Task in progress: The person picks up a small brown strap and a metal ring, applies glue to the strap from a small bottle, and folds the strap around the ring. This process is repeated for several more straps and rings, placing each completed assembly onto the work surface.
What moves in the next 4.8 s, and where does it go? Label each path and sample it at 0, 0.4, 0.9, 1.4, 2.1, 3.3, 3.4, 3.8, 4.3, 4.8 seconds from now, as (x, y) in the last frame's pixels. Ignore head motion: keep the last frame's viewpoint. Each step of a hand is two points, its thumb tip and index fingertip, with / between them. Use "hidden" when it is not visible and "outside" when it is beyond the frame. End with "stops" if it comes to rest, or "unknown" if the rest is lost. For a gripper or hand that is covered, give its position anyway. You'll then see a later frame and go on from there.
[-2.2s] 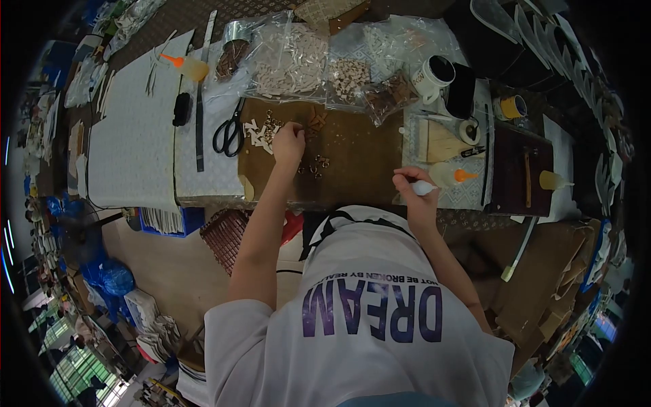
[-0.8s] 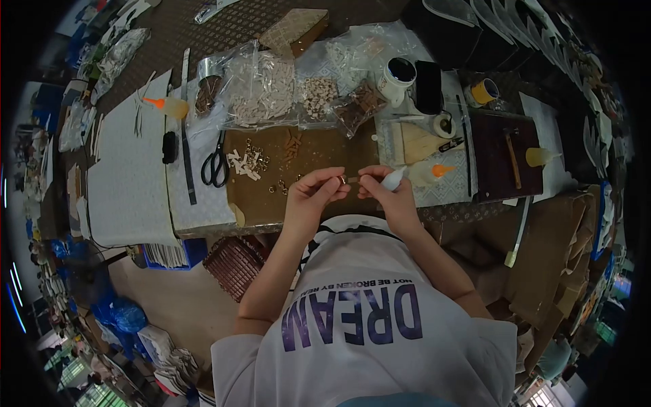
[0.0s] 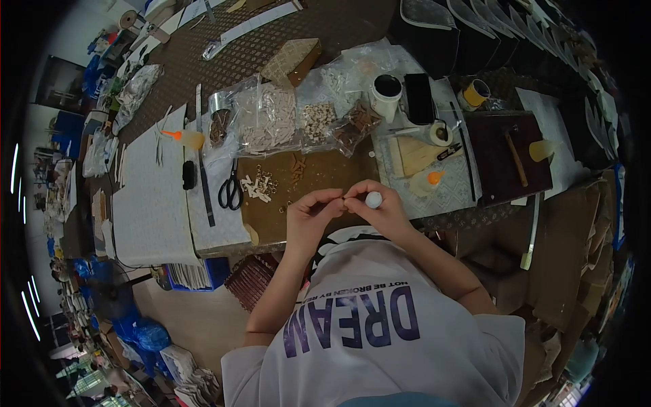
small white glue bottle: (373, 199) (371, 184) (365, 197) (362, 195) (360, 195) (388, 179) (388, 179) (381, 179) (377, 179) (365, 184)
small brown strap: (343, 198) (327, 194) (330, 198) (331, 197) (329, 196) (330, 212) (330, 212) (327, 211) (317, 213) (298, 215)
small metal ring: (340, 200) (324, 194) (326, 199) (328, 198) (327, 198) hidden hidden (327, 212) (317, 214) (299, 215)
left hand: (338, 204)/(338, 194) (319, 197)/(322, 187) (316, 197)/(321, 189) (320, 196)/(325, 188) (318, 195)/(323, 187) (326, 212)/(325, 204) (326, 212)/(325, 204) (321, 211)/(308, 210) (311, 213)/(297, 217) (285, 219)/(278, 227)
right hand: (350, 204)/(350, 198) (366, 194)/(373, 181) (365, 208)/(368, 188) (365, 207)/(364, 189) (362, 205)/(364, 188) (389, 183)/(386, 170) (388, 182)/(386, 171) (383, 182)/(380, 171) (376, 183)/(375, 171) (366, 185)/(363, 178)

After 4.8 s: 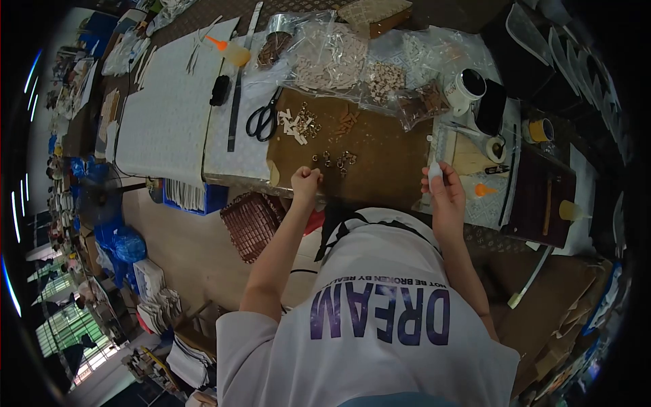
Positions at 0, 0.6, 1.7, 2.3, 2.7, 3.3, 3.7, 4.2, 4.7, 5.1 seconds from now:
small white glue bottle: (435, 173) (428, 174) (364, 137) (406, 154) (430, 167) (464, 200) (454, 205) (444, 202) (452, 192) (445, 195)
small brown strap: (343, 173) (318, 167) hidden hidden hidden hidden hidden hidden hidden hidden
small metal ring: (341, 172) (318, 165) hidden (316, 157) (316, 157) (316, 157) (316, 157) (316, 157) hidden hidden
small brown strap: hidden hidden (332, 137) (377, 138) (393, 150) (430, 185) (424, 195) (409, 199) (421, 183) (406, 189)
small metal ring: hidden hidden hidden hidden hidden (400, 172) (421, 196) (402, 199) (399, 185) (400, 189)
left hand: (318, 170)/(308, 175) (318, 166)/(319, 163) (324, 138)/(322, 134) (307, 131)/(305, 128) (308, 136)/(306, 133) (391, 168)/(394, 161) (418, 202)/(418, 190) (399, 200)/(401, 186) (392, 184)/(398, 174) (395, 190)/(400, 179)
right hand: (438, 175)/(433, 165) (417, 175)/(421, 166) (341, 138)/(341, 134) (385, 140)/(385, 139) (405, 153)/(404, 149) (443, 190)/(439, 184) (434, 199)/(430, 193) (423, 204)/(418, 199) (430, 192)/(421, 185) (419, 195)/(415, 188)

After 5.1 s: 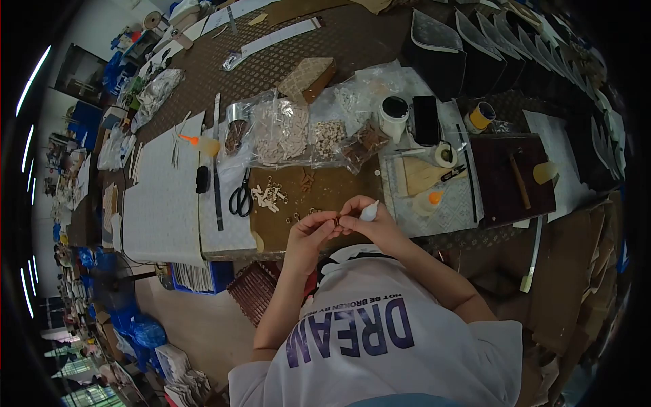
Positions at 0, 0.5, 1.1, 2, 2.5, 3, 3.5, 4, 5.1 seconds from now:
small white glue bottle: (369, 213) (365, 221) (352, 216) (344, 229) (360, 206) (368, 202) (366, 203) (365, 203) (356, 201)
small brown strap: (337, 220) (334, 224) (322, 219) (321, 230) (316, 229) (322, 227) (323, 229) (317, 233) (288, 226)
small metal ring: (335, 222) (332, 226) (320, 222) (319, 232) (316, 231) (322, 230) (319, 232) (316, 234) (288, 227)
left hand: (329, 223)/(333, 214) (330, 229)/(331, 220) (313, 223)/(316, 215) (312, 233)/(316, 225) (308, 234)/(311, 226) (315, 231)/(316, 224) (316, 233)/(316, 226) (311, 233)/(299, 236) (286, 226)/(285, 227)
right hand: (345, 220)/(343, 217) (340, 226)/(342, 223) (353, 225)/(350, 205) (349, 237)/(341, 221) (361, 209)/(355, 199) (369, 203)/(363, 192) (367, 205)/(362, 195) (366, 207)/(361, 196) (352, 204)/(354, 193)

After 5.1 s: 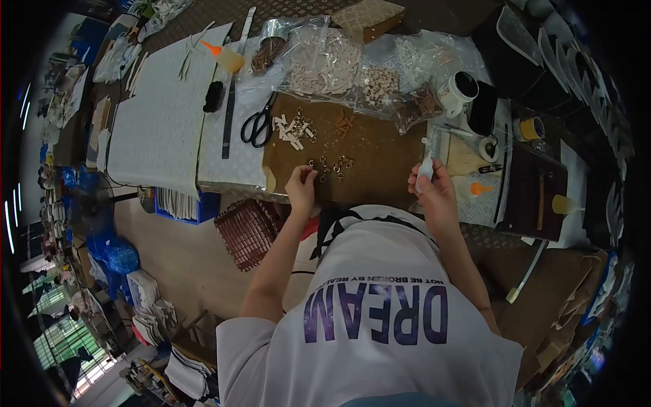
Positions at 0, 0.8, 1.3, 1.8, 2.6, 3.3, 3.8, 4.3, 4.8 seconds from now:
small white glue bottle: (425, 173) (432, 184) (419, 174) (409, 172) (430, 173) (438, 190) (437, 194) (438, 192) (430, 194)
small brown strap: hidden hidden hidden (337, 139) (393, 160) (408, 180) (409, 182) (397, 176) (394, 179)
small metal ring: hidden hidden hidden hidden (365, 145) (402, 181) (405, 183) (392, 177) (391, 181)
left hand: (312, 170)/(310, 171) (335, 134)/(327, 130) (335, 137)/(335, 140) (333, 147)/(332, 141) (355, 145)/(361, 139) (399, 185)/(403, 175) (401, 185)/(404, 175) (385, 176)/(388, 167) (385, 178)/(388, 169)
right hand: (423, 176)/(423, 162) (411, 173)/(405, 171) (397, 164)/(390, 163) (384, 166)/(380, 163) (405, 165)/(402, 160) (415, 187)/(415, 180) (418, 189)/(420, 180) (428, 201)/(436, 180) (423, 204)/(431, 183)

